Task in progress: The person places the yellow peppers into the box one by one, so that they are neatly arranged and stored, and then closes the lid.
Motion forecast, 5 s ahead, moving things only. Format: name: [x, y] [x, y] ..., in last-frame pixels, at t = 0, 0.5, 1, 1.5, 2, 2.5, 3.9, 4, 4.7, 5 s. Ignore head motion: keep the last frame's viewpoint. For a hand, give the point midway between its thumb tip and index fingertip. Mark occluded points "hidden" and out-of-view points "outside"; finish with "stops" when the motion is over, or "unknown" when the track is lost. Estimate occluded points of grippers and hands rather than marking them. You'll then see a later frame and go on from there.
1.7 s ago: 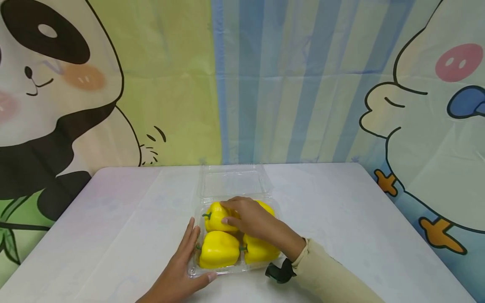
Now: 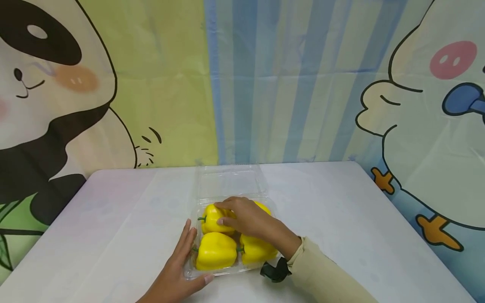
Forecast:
right hand: [214, 214] [213, 214] [216, 212] [228, 206] [232, 204] [238, 201] [264, 181] [265, 181] [264, 187] [264, 186]

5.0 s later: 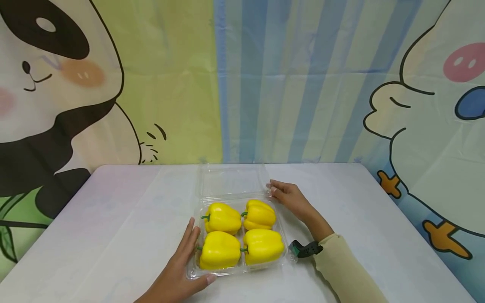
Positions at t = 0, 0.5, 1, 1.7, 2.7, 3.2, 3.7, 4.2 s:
right hand: [269, 186] [271, 184] [275, 176] [279, 167] [287, 166] [282, 172] [280, 183] [279, 194]

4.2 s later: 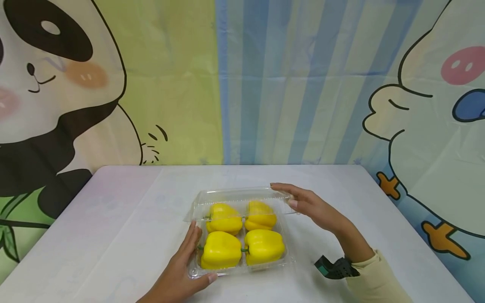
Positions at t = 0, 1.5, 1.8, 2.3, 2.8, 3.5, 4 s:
left hand: [205, 245] [205, 247] [204, 245] [200, 244] [202, 246] [194, 243] [191, 244]
right hand: [279, 195] [281, 211] [279, 224] [277, 229] [275, 235] [280, 231] [280, 233]

